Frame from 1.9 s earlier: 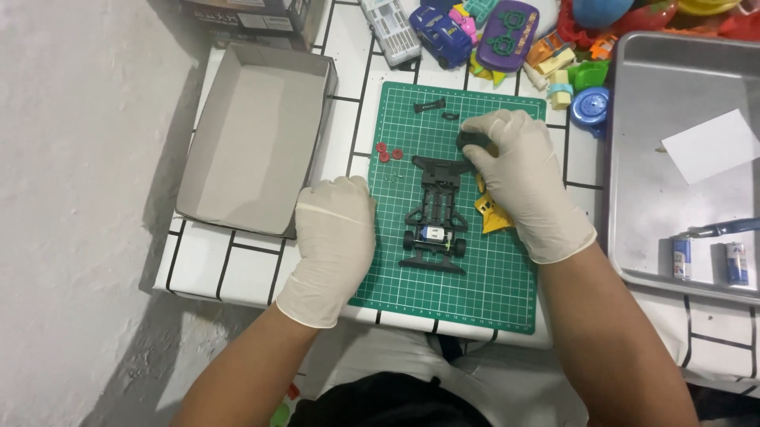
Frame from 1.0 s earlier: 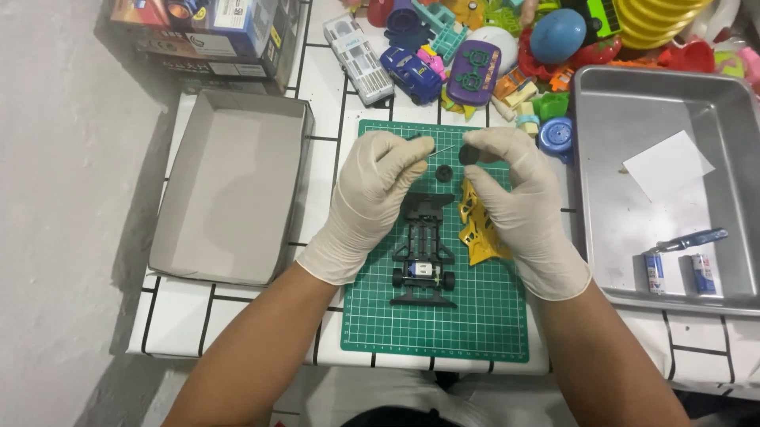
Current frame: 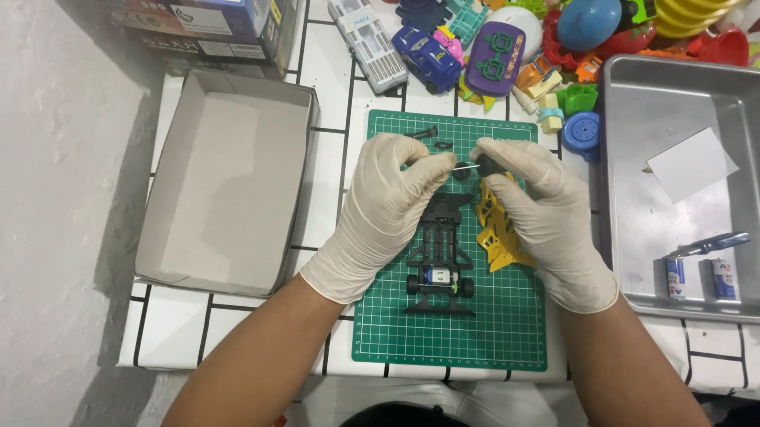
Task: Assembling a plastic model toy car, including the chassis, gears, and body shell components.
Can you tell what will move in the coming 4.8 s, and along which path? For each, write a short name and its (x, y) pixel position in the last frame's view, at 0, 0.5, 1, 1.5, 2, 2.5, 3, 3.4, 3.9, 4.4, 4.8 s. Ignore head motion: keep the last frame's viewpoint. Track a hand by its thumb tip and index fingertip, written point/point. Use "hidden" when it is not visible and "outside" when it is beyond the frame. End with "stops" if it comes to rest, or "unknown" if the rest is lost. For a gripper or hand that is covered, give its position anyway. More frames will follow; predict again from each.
black toy car chassis with motor: (441, 254) (441, 254) (441, 254) (441, 254) (441, 254) (440, 248) (438, 227) stops
black toy wheel: (487, 165) (488, 175) (486, 177) (544, 150) (530, 158) (528, 158) (518, 173) (513, 173) (489, 181) (473, 188) (473, 189)
thin metal axle: (462, 168) (464, 178) (463, 177) (516, 138) (492, 142) (496, 149) (481, 180) (478, 182) (467, 183) hidden hidden
left hand: (447, 154)/(447, 162) (455, 165)/(456, 180) (459, 164)/(447, 178) (410, 158)/(415, 145) (443, 197)/(429, 173) (422, 219)/(446, 149) (415, 200)/(441, 125) (415, 198)/(441, 124) (415, 195)/(441, 120) (415, 198)/(450, 129) (417, 197)/(450, 128)
right hand: (481, 177)/(484, 144) (485, 184)/(485, 155) (479, 188)/(476, 160) (529, 156)/(535, 130) (513, 163)/(519, 148) (519, 162)/(523, 141) (513, 179)/(500, 159) (505, 175)/(493, 160) (483, 192)/(478, 168) (475, 194)/(473, 178) (476, 195)/(475, 182)

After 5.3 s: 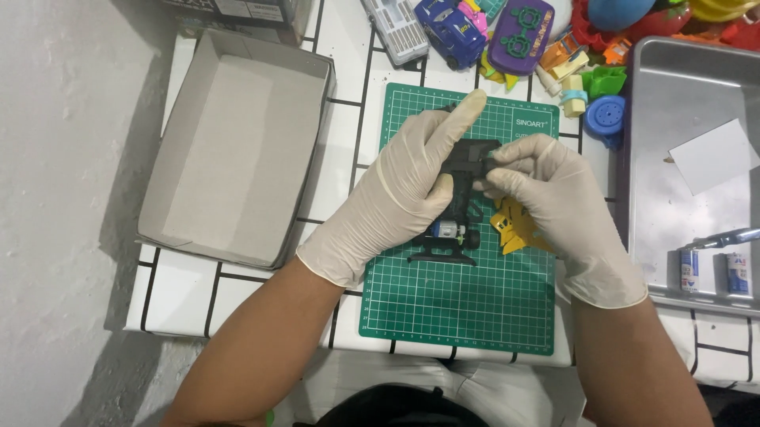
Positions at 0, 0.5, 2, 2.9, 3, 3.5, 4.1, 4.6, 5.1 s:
black toy car chassis with motor: (456, 200) (479, 198) (516, 179) (510, 175) (507, 174) (503, 173) (506, 169) (482, 153) (486, 162)
black toy wheel: (490, 167) (505, 160) (556, 131) (549, 135) (547, 135) (541, 135) (549, 131) (519, 108) (517, 104)
black toy wheel: hidden hidden (460, 132) (466, 135) (463, 135) (461, 136) (479, 123) (450, 101) (444, 97)
blue and white AA battery: (689, 269) (689, 269) (689, 269) (689, 269) (689, 269) (689, 269) (689, 269) (689, 269) (633, 237)
left hand: (437, 173)/(478, 98) (456, 174)/(493, 98) (475, 142)/(470, 107) (474, 147)/(463, 116) (474, 147)/(460, 117) (476, 148)/(461, 122) (498, 153)/(478, 115) (466, 142)/(460, 126) (473, 149)/(482, 118)
right hand: (492, 174)/(499, 162) (489, 170)/(510, 167) (528, 138)/(553, 134) (522, 142)/(553, 139) (525, 142)/(554, 142) (524, 142)/(549, 138) (521, 133)/(545, 128) (524, 139)/(544, 113) (625, 211)/(626, 195)

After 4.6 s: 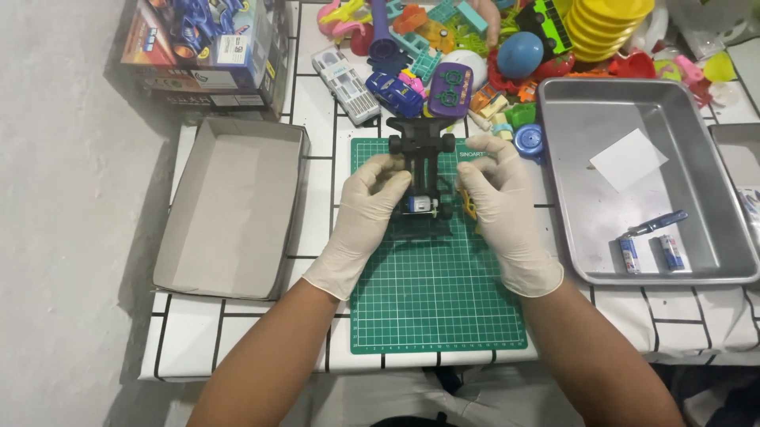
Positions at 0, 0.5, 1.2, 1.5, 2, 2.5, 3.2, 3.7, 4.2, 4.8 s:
black toy car chassis with motor: (422, 178) (408, 177) (409, 182) (401, 177) (404, 181) (405, 180) (412, 189) (413, 189) (408, 186) (409, 183)
black toy wheel: (448, 142) (435, 139) (433, 148) (424, 143) (428, 146) (425, 145) (435, 152) (438, 155) (430, 152) (431, 149)
black toy wheel: (395, 145) (381, 141) (384, 147) (378, 145) (384, 149) (380, 147) (391, 153) (393, 153) (387, 150) (388, 149)
blue and white AA battery: (628, 254) (564, 230) (455, 190) (419, 189) (414, 201) (432, 182) (415, 181) (413, 177) (407, 174) (406, 173)
left hand: (413, 173)/(408, 162) (410, 175)/(415, 152) (404, 171)/(422, 155) (403, 177)/(410, 155) (406, 172)/(422, 151) (405, 174)/(417, 158) (408, 185)/(419, 172) (411, 182)/(422, 175) (411, 172)/(425, 165) (410, 178)/(421, 171)
right hand: (457, 165)/(468, 143) (551, 209)/(551, 197) (453, 197)/(451, 180) (416, 195)/(411, 176) (415, 210)/(416, 196) (430, 187)/(428, 173) (414, 204)/(410, 177) (408, 203)/(408, 183) (412, 191)/(410, 177) (409, 192)/(407, 181)

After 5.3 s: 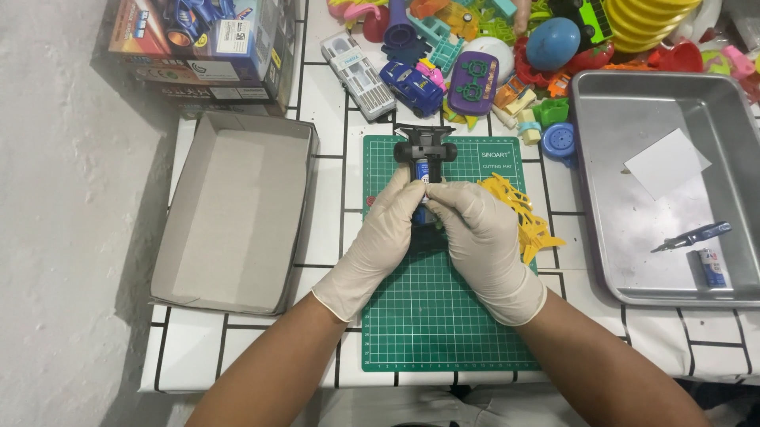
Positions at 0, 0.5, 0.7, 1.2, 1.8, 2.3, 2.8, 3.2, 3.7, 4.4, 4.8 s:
black toy wheel: (450, 152) (450, 149) (448, 149) (454, 145) (460, 155) (455, 151) (463, 151) stops
black toy wheel: (401, 152) (399, 149) (397, 150) (398, 150) (404, 157) (401, 157) (409, 163) stops
blue and white AA battery: (423, 178) (420, 176) (419, 177) (428, 181) (431, 192) (421, 183) (426, 180) (427, 183) stops
blue and white AA battery: (711, 267) (711, 267) (711, 267) (711, 267) (696, 244) (464, 168) (444, 177) (439, 182) stops
left hand: (426, 179)/(441, 166) (425, 184)/(440, 174) (429, 181)/(439, 173) (434, 185)/(440, 164) (437, 189)/(453, 176) (433, 185)/(444, 168) (449, 186)/(457, 166) (448, 189)/(451, 162) stops
right hand: (429, 199)/(427, 186) (426, 198)/(422, 186) (436, 199)/(425, 187) (584, 228)/(569, 209) (691, 256)/(691, 259) (464, 173)/(468, 139) (449, 189)/(455, 162) (449, 187)/(452, 168) stops

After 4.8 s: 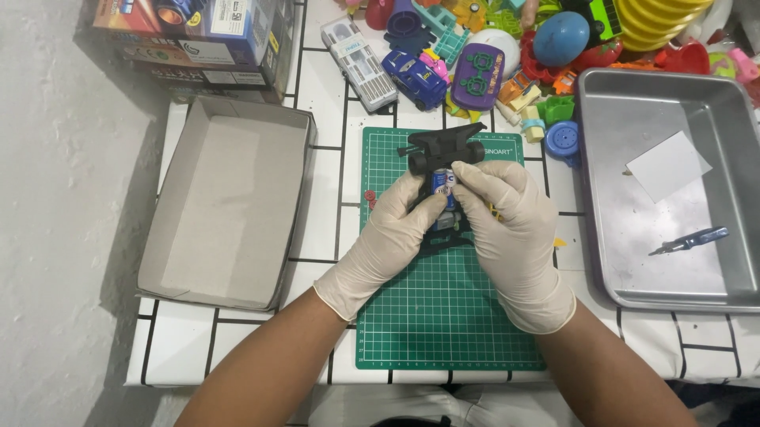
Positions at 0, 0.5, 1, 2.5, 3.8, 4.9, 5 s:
black toy car chassis with motor: (445, 189) (443, 185) (444, 186) (449, 206) (455, 223) (435, 249) (435, 249)
black toy wheel: (417, 164) (414, 157) (414, 159) (428, 160) (439, 183) (411, 214) (411, 215)
blue and white AA battery: (439, 184) (437, 177) (437, 177) hidden (687, 273) stops
blue and white AA battery: (450, 184) (459, 179) (479, 195) (715, 244) (702, 277) stops
left hand: (455, 191)/(461, 163) (454, 188)/(463, 168) (445, 180)/(454, 164) (441, 182)/(457, 161) (454, 197)/(465, 178) (348, 144)/(351, 119) (358, 144)/(359, 121)
right hand: (457, 184)/(461, 164) (455, 184)/(467, 167) (481, 200)/(451, 176) (720, 261)/(679, 237) (470, 198)/(460, 144) (450, 218)/(422, 184) (445, 220)/(424, 188)

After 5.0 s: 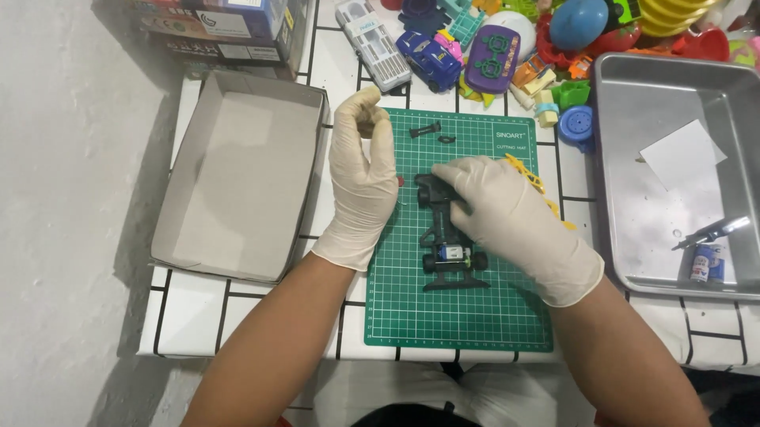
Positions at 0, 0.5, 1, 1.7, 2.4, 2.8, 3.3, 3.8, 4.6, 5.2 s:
black plastic clip bar: (424, 129) (424, 129) (422, 127) (461, 165) (452, 219) stops
left hand: (375, 120)/(377, 96) (408, 135)/(413, 116) (409, 137)/(414, 135) (443, 154)/(455, 152) (448, 188)/(457, 179) (450, 194)/(455, 183) stops
right hand: (458, 203)/(437, 171) (456, 204)/(442, 172) (489, 173)/(473, 143) (463, 168)/(466, 147) (459, 230)/(451, 214) (458, 227)/(449, 215) (461, 229)/(452, 216) (464, 226)/(455, 218) (487, 202)/(469, 197) (458, 225)/(453, 215)

